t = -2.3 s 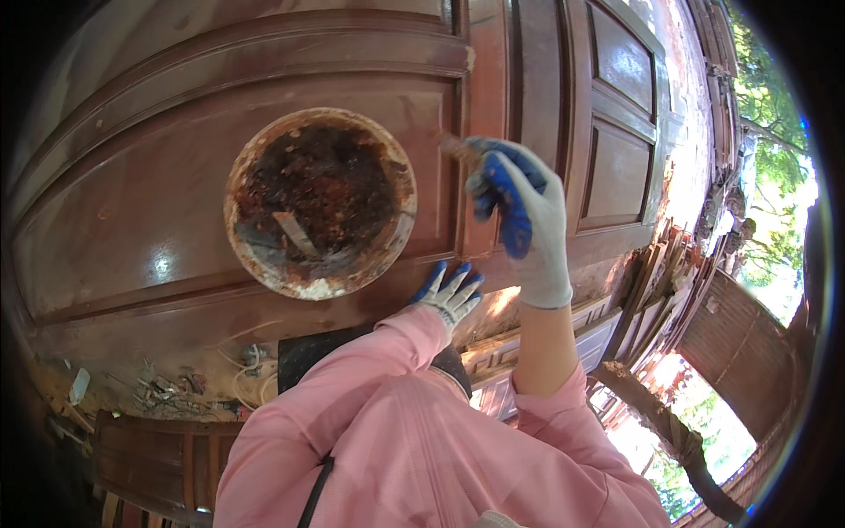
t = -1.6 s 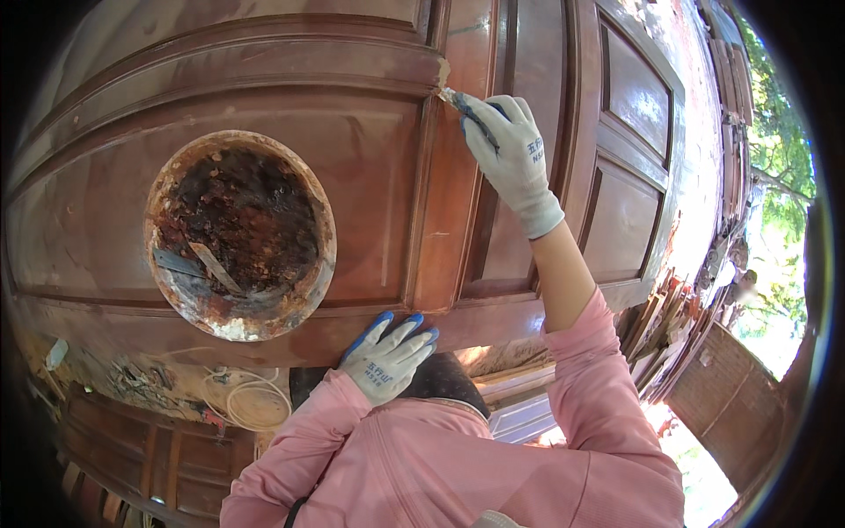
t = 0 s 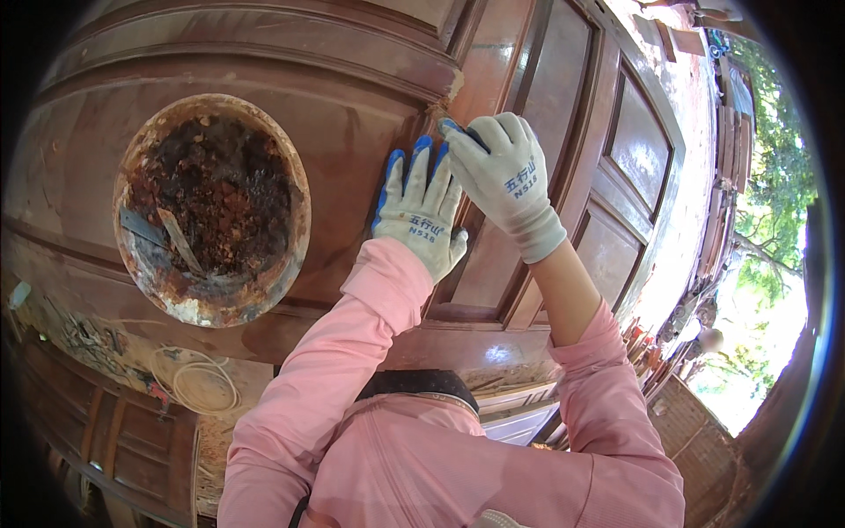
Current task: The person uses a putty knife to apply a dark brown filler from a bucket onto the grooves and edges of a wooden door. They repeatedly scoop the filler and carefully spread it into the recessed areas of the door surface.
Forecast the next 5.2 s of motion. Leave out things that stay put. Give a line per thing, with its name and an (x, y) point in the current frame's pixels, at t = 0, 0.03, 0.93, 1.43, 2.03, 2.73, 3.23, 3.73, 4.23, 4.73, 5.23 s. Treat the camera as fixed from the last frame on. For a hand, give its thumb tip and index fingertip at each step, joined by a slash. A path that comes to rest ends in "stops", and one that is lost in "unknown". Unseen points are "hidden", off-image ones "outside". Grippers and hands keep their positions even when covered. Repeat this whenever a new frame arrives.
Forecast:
narrow putty knife with dark handle: (456, 129) (456, 129) (453, 117) (448, 114) (499, 74) (458, 97) (461, 91) (447, 85) (456, 85) (469, 85) (448, 86)
left hand: (462, 234)/(455, 166) (462, 234)/(455, 166) (465, 226)/(458, 164) (470, 228)/(461, 167) (472, 224)/(471, 157) (469, 219)/(472, 166) (472, 216)/(476, 161) (472, 216)/(476, 166) (474, 207)/(478, 164) (479, 214)/(478, 163) unknown
right hand: (460, 150)/(451, 134) (459, 149)/(451, 133) (462, 140)/(451, 123) (465, 140)/(451, 124) (496, 88)/(494, 65) (457, 117)/(463, 90) (453, 105)/(464, 81) (437, 107)/(449, 86) (454, 103)/(467, 79) (462, 99)/(474, 76) (429, 103)/(450, 87)

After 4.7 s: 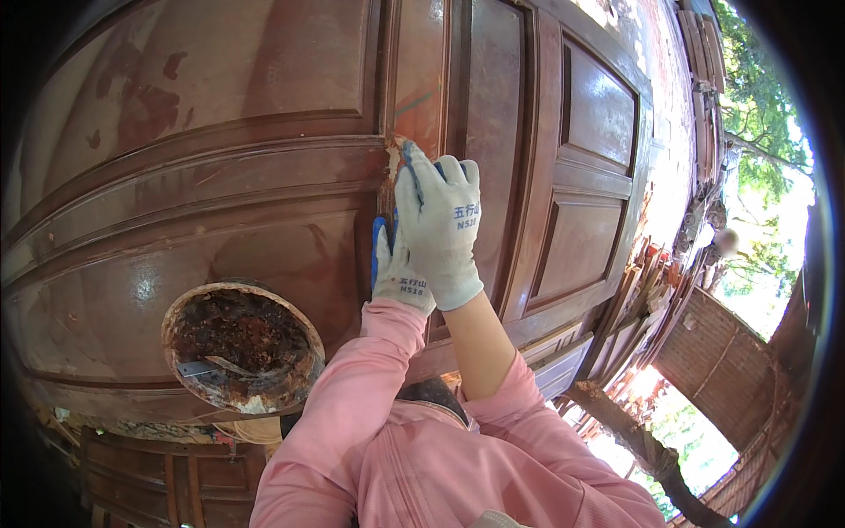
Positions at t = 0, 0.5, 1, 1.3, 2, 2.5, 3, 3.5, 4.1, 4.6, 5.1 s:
narrow putty knife with dark handle: (407, 158) (389, 159) (405, 163) (406, 153) (393, 154) (396, 159) (403, 154) (403, 137) (401, 127) (397, 127) (455, 139)
right hand: (404, 175)/(409, 146) (376, 186)/(391, 158) (407, 173)/(411, 150) (402, 158)/(406, 155) (386, 178)/(399, 153) (395, 182)/(405, 152) (407, 167)/(403, 141) (427, 160)/(406, 138) (434, 138)/(414, 136) (433, 138)/(414, 134) (463, 152)/(444, 126)

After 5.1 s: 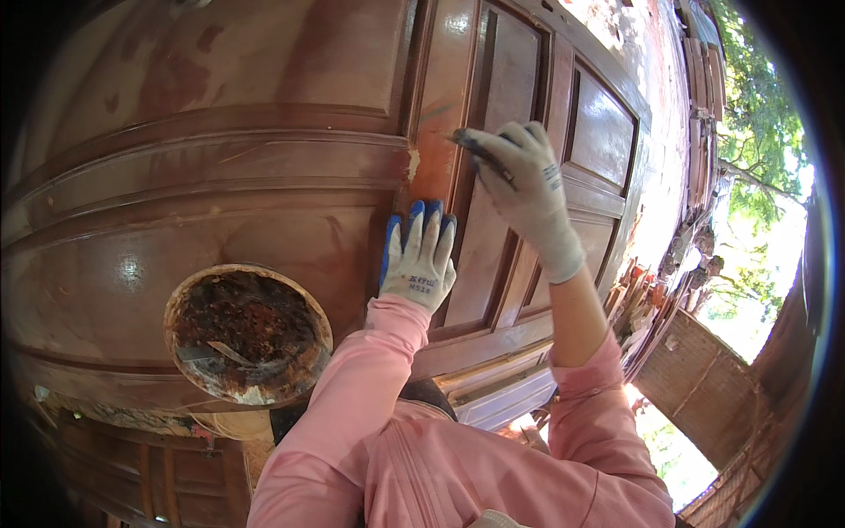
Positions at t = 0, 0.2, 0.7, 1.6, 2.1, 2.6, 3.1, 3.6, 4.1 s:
round bucket of dark brown filler: (248, 334) (248, 334) (248, 334) (245, 337) (248, 335) (264, 378) (287, 414) stops
narrow putty knife with dark handle: (475, 148) (445, 153) (448, 179) (508, 303) (473, 341) (469, 375) (416, 393) (326, 394) (330, 373)
left hand: (445, 268)/(440, 231) (446, 262)/(441, 224) (442, 255)/(443, 211) (253, 362)/(266, 339) (255, 346)/(257, 327) (242, 398)/(242, 376) (248, 417)/(255, 399) (258, 413)/(259, 386) (261, 410)/(257, 383)
right hand: (481, 160)/(466, 134) (455, 172)/(443, 144) (457, 192)/(448, 164) (522, 311)/(507, 294) (490, 347)/(476, 329) (478, 383)/(468, 368) (427, 405)/(417, 388) (329, 403)/(329, 391) (325, 380)/(325, 374)

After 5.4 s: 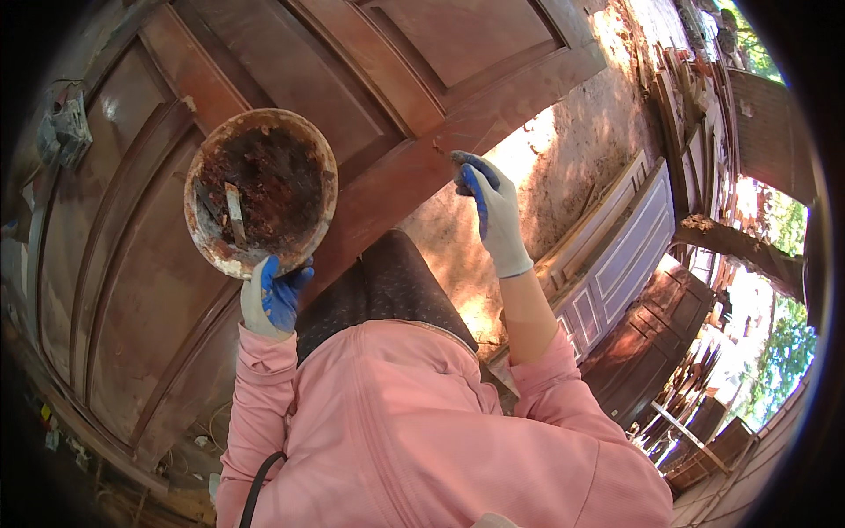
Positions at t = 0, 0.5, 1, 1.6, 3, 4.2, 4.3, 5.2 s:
round bucket of dark brown filler: (261, 193) (247, 177) (249, 173) (256, 166) (259, 156) stops
narrow putty knife with dark handle: (456, 157) (431, 156) (424, 147) (430, 140) (435, 134) (462, 121) (462, 119) (453, 135)
left hand: (267, 259)/(275, 239) (258, 245)/(271, 218) (259, 244)/(269, 215) (264, 237)/(278, 211) (380, 221)/(366, 196) (377, 222)/(365, 196) (377, 221)/(365, 196) (379, 227)/(357, 197)
right hand: (466, 166)/(456, 154) (440, 166)/(430, 149) (433, 163)/(422, 147) (440, 154)/(428, 138) (442, 149)/(432, 134) (468, 130)/(459, 115) (470, 128)/(461, 113) (466, 149)/(457, 136)

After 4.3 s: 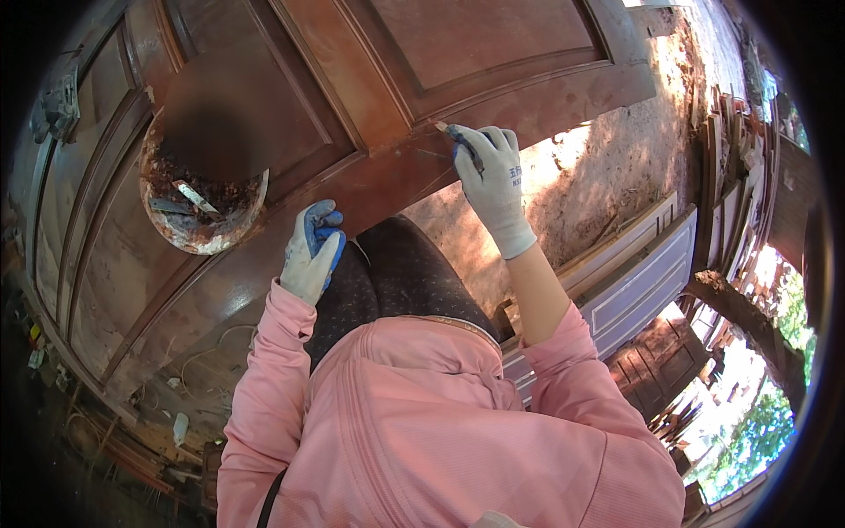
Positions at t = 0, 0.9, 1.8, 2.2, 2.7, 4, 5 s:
round bucket of dark brown filler: (206, 164) (206, 164) (337, 59) outside outside stops
narrow putty knife with dark handle: (454, 136) (434, 155) (617, 130) (609, 91) (597, 81) (612, 83) (607, 81)
left hand: (337, 236)/(330, 205) (342, 239)/(325, 201) (332, 134)/(344, 125) (490, 62)/(493, 53) (539, 163)/(534, 94) (569, 156)/(563, 92) unknown
right hand: (461, 148)/(454, 128) (447, 176)/(439, 157) (620, 146)/(615, 133) (610, 101)/(610, 88) (596, 93)/(600, 81) (614, 93)/(613, 77) (611, 95)/(610, 87)

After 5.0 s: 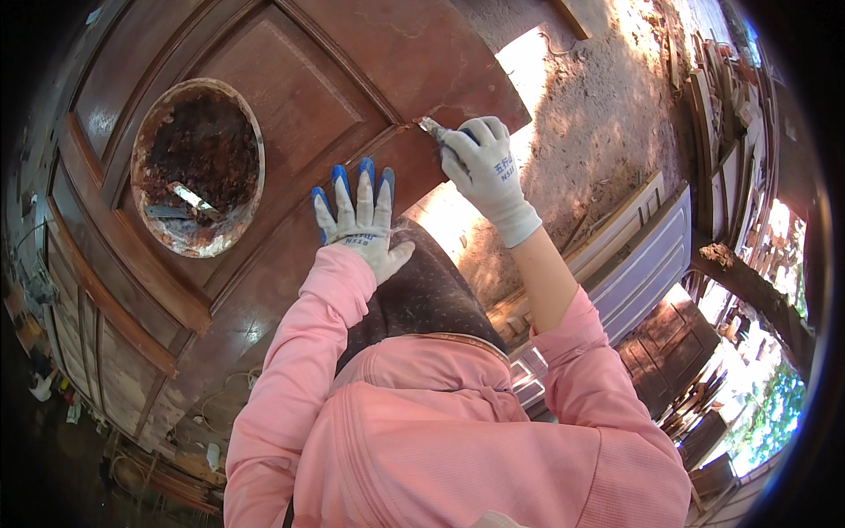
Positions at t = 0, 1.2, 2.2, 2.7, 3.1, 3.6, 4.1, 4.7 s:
narrow putty knife with dark handle: (437, 132) (433, 139) (452, 163) (446, 160) (420, 138) stops
right hand: (447, 151)/(443, 140) (443, 148)/(436, 135) (463, 181)/(453, 158) (456, 182)/(446, 156) (426, 155)/(417, 130) (427, 159)/(425, 138) (421, 168)/(421, 137) (436, 166)/(423, 145)

